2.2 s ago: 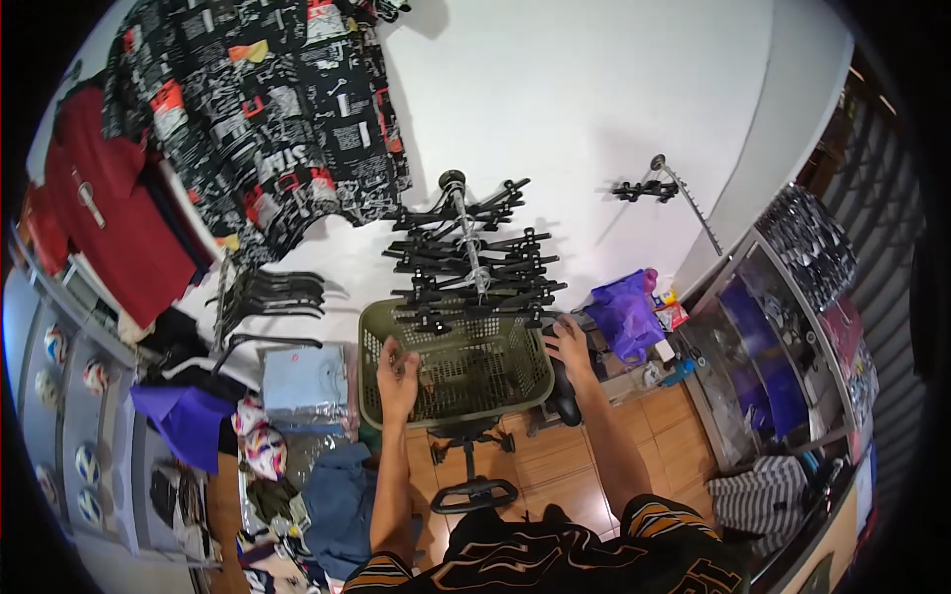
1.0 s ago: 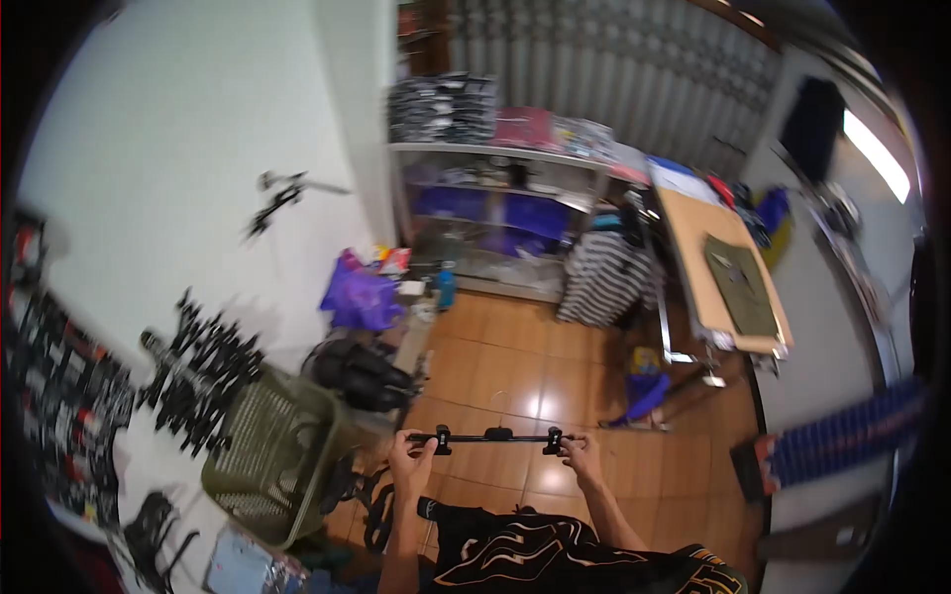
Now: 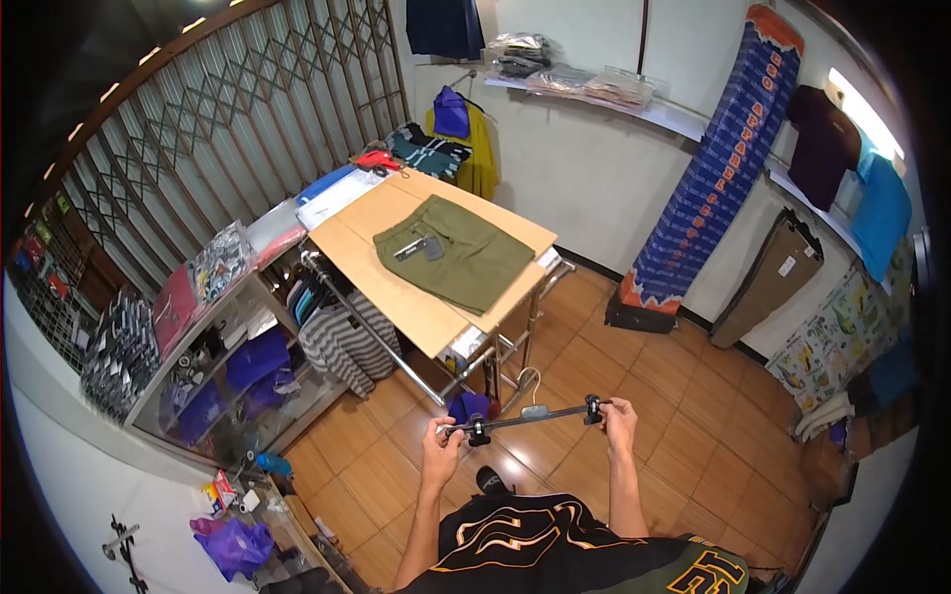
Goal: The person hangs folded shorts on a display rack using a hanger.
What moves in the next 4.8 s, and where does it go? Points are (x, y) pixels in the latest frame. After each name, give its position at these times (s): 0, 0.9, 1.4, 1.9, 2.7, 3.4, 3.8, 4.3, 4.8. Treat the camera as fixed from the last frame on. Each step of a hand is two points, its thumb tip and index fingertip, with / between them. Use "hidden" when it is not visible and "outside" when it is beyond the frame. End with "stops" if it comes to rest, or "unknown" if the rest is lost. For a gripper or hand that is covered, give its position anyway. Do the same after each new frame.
black clip hanger: (535, 416) (451, 255) (414, 211) (400, 179) (390, 195) (397, 215) (397, 221) (399, 218) (404, 212)
left hand: (460, 430)/(452, 421) (402, 293)/(395, 293) (375, 243)/(366, 245) (437, 207)/(415, 210) (442, 204)/(422, 198) (441, 202)/(423, 199) (411, 217)/(392, 215) (386, 241)/(374, 255) (379, 243)/(377, 251)
right hand: (603, 404)/(609, 401) (506, 232)/(509, 224) (447, 191)/(448, 195) (437, 179)/(436, 185) (426, 190)/(423, 194) (425, 195)/(425, 200) (423, 200)/(423, 201) (366, 235)/(365, 237) (365, 224)/(367, 229)

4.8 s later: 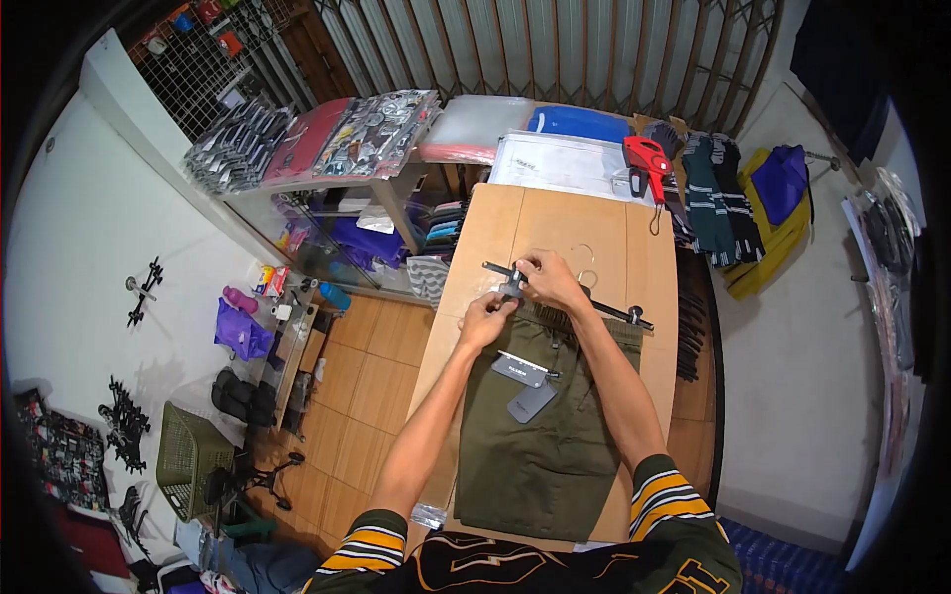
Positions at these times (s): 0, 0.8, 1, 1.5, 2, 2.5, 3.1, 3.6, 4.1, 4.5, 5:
black clip hanger: (582, 298) (586, 315) (592, 322) (574, 315) (564, 400) outside outside hidden hidden hidden hidden
olive green shorts: (544, 428) (534, 427) (533, 428) (534, 431) (519, 486) outside outside outside outside hidden hidden
left hand: (515, 302)/(508, 304) (502, 297)/(502, 301) (502, 298)/(502, 301) (506, 310)/(500, 304) (459, 395)/(460, 371) (404, 593)/(415, 579) outside unknown
right hand: (519, 264)/(520, 268) (525, 285)/(527, 286) (527, 289)/(530, 287) (644, 367)/(668, 359) (653, 439)/(655, 418) outside outside unknown

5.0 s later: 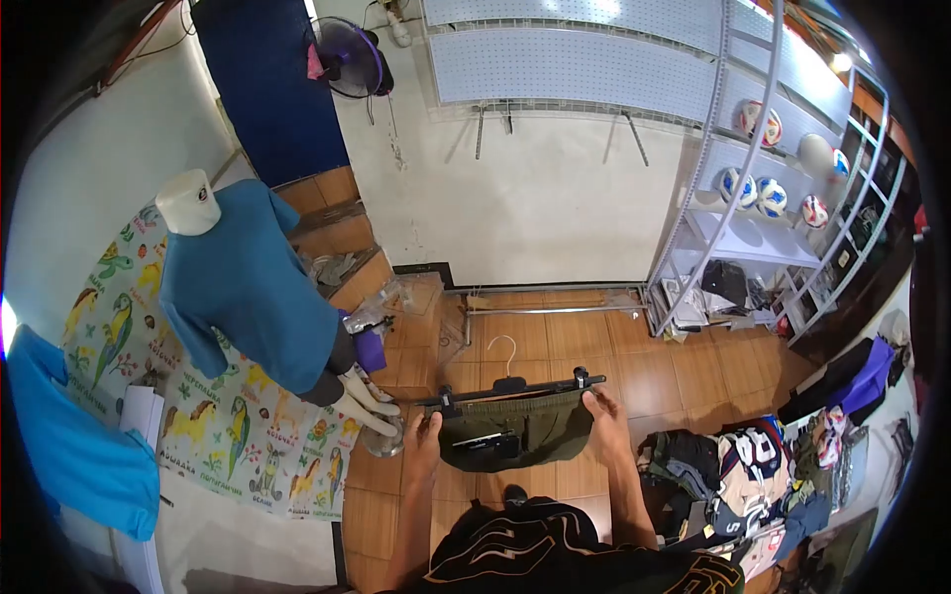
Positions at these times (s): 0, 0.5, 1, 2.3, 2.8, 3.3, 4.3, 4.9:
black clip hanger: (510, 388) (493, 287) (492, 216) (482, 179) (483, 172) (483, 172) hidden hidden
olive green shorts: (514, 431) (505, 354) (500, 275) (486, 227) (486, 215) (486, 215) hidden hidden
left hand: (437, 416)/(437, 413) (431, 301)/(434, 307) (441, 215)/(443, 221) (448, 173)/(446, 179) (430, 298)/(434, 308) (414, 354)/(413, 362) (544, 479)/(540, 478) outside/(590, 591)
right hand: (589, 394)/(587, 390) (551, 284)/(552, 282) (535, 213)/(539, 216) (514, 174)/(516, 177) (542, 306)/(541, 310) (522, 420)/(521, 424) (433, 588)/(435, 585) (427, 587)/(430, 583)

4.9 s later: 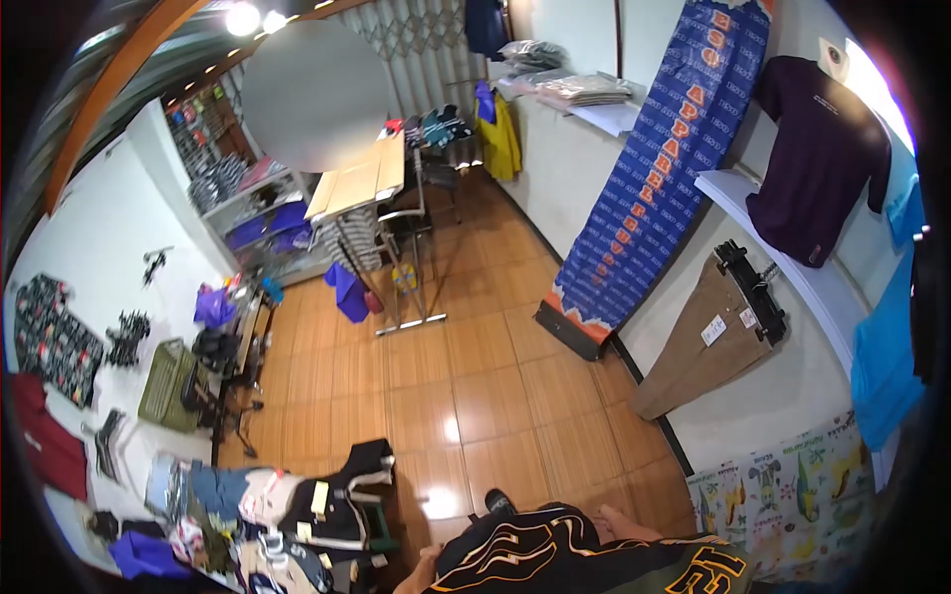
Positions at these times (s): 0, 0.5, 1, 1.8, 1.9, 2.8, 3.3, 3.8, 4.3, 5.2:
gray folded shorts in clear plastic bag: (541, 80) (541, 80) (541, 80) (541, 80) (541, 80) (541, 80) (550, 78) (553, 84) (525, 79) (471, 151)
left hand: (431, 534)/(434, 541) (435, 407)/(436, 410) (420, 362)/(423, 368) (462, 236)/(464, 239) (478, 216)/(480, 220) (509, 100)/(510, 100) (534, 73)/(531, 69) (539, 76)/(538, 74) (511, 75)/(515, 74) (457, 139)/(450, 142)
right hand: (595, 507)/(592, 508) (544, 484)/(543, 488) (519, 326)/(520, 332) (521, 304)/(521, 309) (526, 286)/(526, 292) (523, 103)/(526, 103) (529, 77)/(539, 71) (533, 77)/(542, 73) (518, 83)/(529, 81) (487, 143)/(487, 142)

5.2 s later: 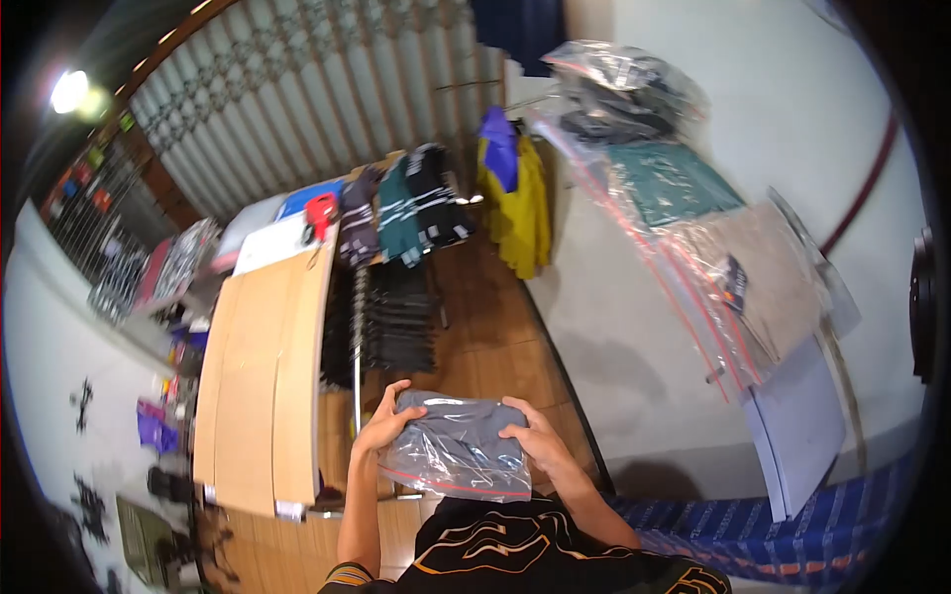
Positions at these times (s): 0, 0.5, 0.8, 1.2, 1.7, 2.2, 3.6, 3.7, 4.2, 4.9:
gray folded shorts in clear plastic bag: (456, 444) (279, 505) (268, 515) (256, 496) (240, 438) (240, 390) (251, 398) (236, 401) stops
left hand: (423, 409)/(408, 382) (254, 513)/(241, 486) (257, 539)/(249, 520) (247, 522)/(239, 507) (228, 463)/(222, 450) (228, 417)/(223, 403) (209, 448)/(193, 430) (222, 457)/(214, 439) (255, 467)/(255, 452) (249, 460)/(245, 448)
right hand: (499, 432)/(500, 400) (316, 512)/(300, 481) (294, 534)/(277, 505) (276, 513)/(261, 486) (257, 453)/(250, 430) (259, 405)/(255, 385) (275, 471)/(280, 468) (276, 470)/(279, 468) (268, 467)/(271, 467) (264, 465)/(269, 466)

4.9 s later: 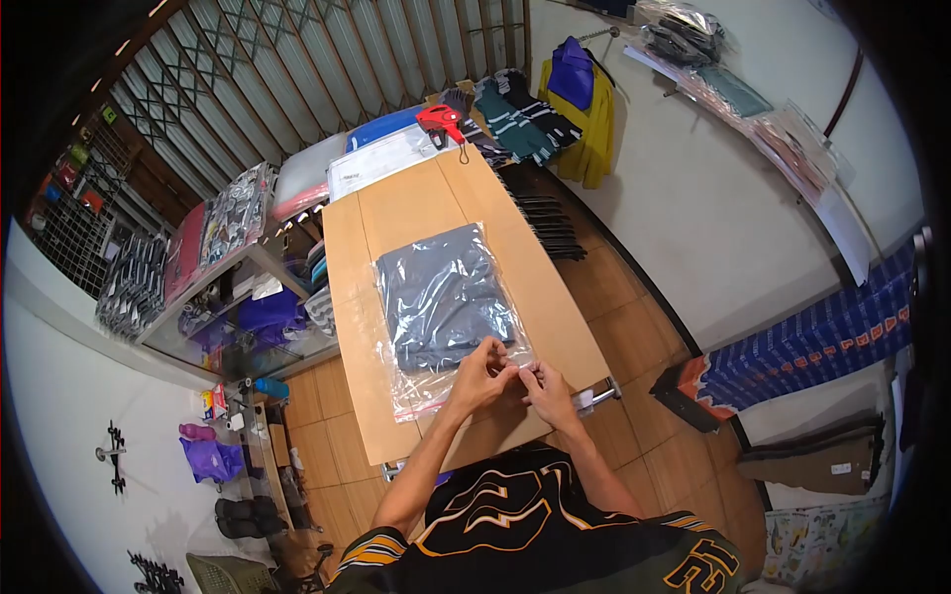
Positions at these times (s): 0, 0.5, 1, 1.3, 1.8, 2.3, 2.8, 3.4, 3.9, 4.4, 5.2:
left hand: (514, 367)/(501, 354) (517, 369)/(507, 356) (516, 370)/(518, 355) (518, 368)/(518, 362) (512, 367)/(511, 357) (489, 366)/(484, 353) (483, 398)/(476, 378) (491, 393)/(484, 376) (463, 371)/(454, 362) (439, 382)/(431, 371) (393, 373)/(381, 361)
right hand: (522, 371)/(522, 373) (527, 370)/(522, 372) (531, 366)/(527, 373) (529, 369)/(526, 375) (526, 372)/(528, 376) (518, 381)/(531, 375) (511, 383)/(530, 371) stops

